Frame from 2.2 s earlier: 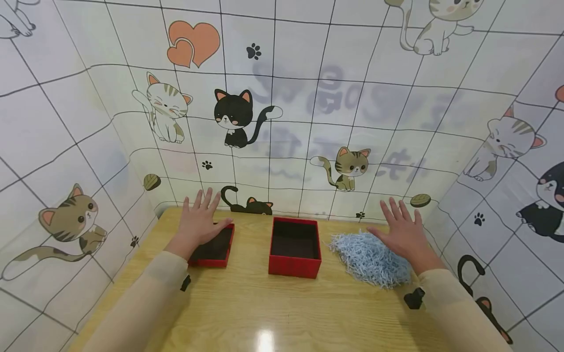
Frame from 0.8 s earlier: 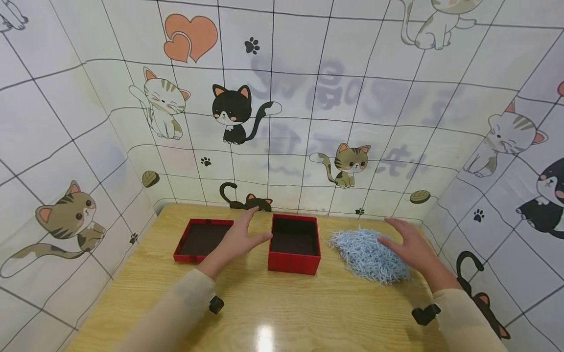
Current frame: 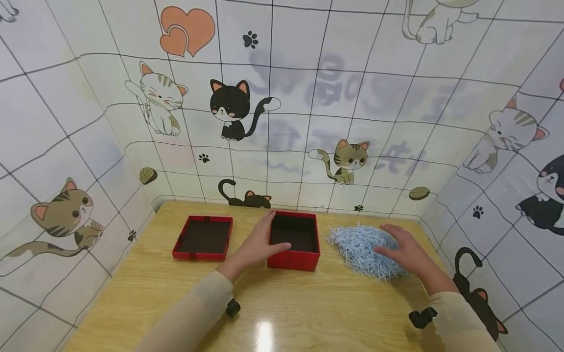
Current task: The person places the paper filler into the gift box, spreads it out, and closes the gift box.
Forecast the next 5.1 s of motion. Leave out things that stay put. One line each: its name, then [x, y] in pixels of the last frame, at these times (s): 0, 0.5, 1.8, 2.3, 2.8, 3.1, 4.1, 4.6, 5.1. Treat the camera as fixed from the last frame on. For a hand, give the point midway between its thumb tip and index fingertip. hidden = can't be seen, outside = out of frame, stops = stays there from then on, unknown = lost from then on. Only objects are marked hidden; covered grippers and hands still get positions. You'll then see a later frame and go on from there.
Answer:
light blue shredded paper filler: [368, 250] [368, 250] [362, 247] [366, 243] [369, 234] [371, 229] [355, 212] [332, 215] [318, 222]
right hand: [381, 238] [376, 242] [377, 241] [383, 235] [388, 228] [390, 222] [372, 205] [348, 206] [332, 211]

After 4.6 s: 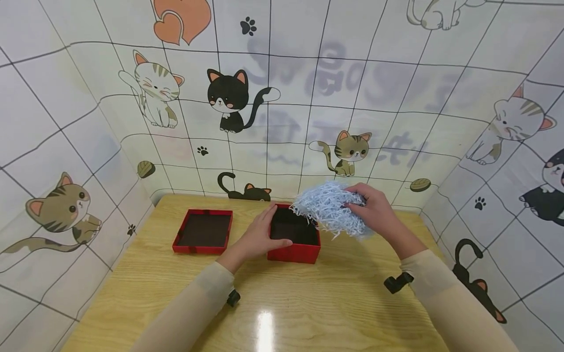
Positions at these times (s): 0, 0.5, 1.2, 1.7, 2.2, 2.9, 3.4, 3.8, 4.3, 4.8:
light blue shredded paper filler: [332, 208] [319, 216] [301, 225] [297, 226] stops
right hand: [349, 200] [333, 204] [307, 216] [293, 220] [287, 224] [312, 204] [330, 215] [323, 222] [321, 221] [320, 215]

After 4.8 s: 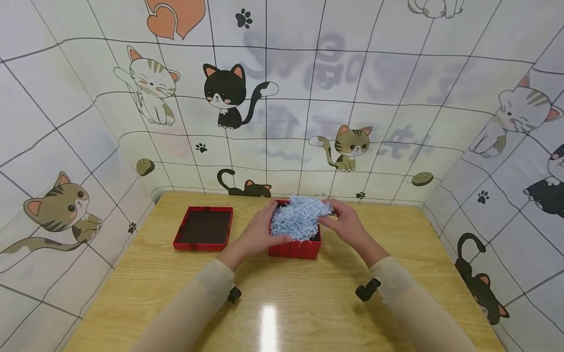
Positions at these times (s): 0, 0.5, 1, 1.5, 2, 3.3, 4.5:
right hand: [320, 211] [305, 213] [302, 222] [305, 216] [307, 207] [290, 221] [293, 209]

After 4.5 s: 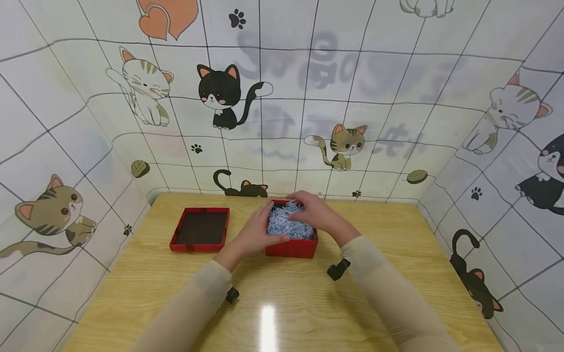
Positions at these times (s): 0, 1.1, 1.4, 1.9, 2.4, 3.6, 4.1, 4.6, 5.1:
right hand: [289, 208] [287, 217] [287, 223] [284, 230] [289, 215] [280, 221] [277, 232] stops

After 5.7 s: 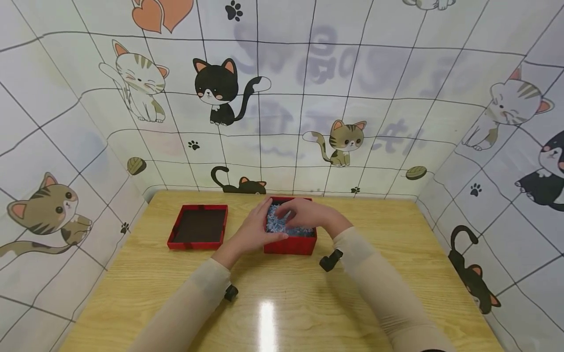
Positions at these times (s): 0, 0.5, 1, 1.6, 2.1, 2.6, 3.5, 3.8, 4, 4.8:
right hand: [283, 223] [288, 229] [282, 228] [286, 214] [282, 221] [280, 218] [279, 219] [296, 205] [310, 200] [317, 210]

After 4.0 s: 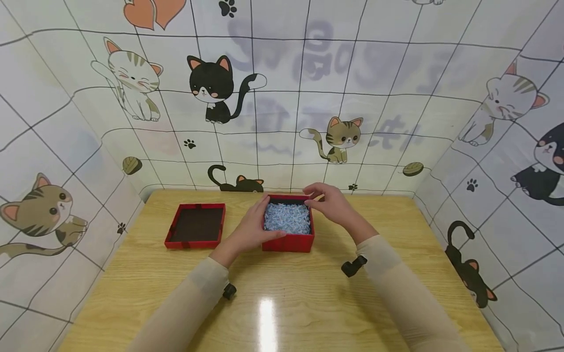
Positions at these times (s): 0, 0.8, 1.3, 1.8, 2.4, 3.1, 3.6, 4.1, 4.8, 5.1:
right hand: [307, 198] [314, 207] [316, 207] [310, 203] [298, 208] [290, 211] [281, 221] [282, 220] [272, 227] [272, 226]

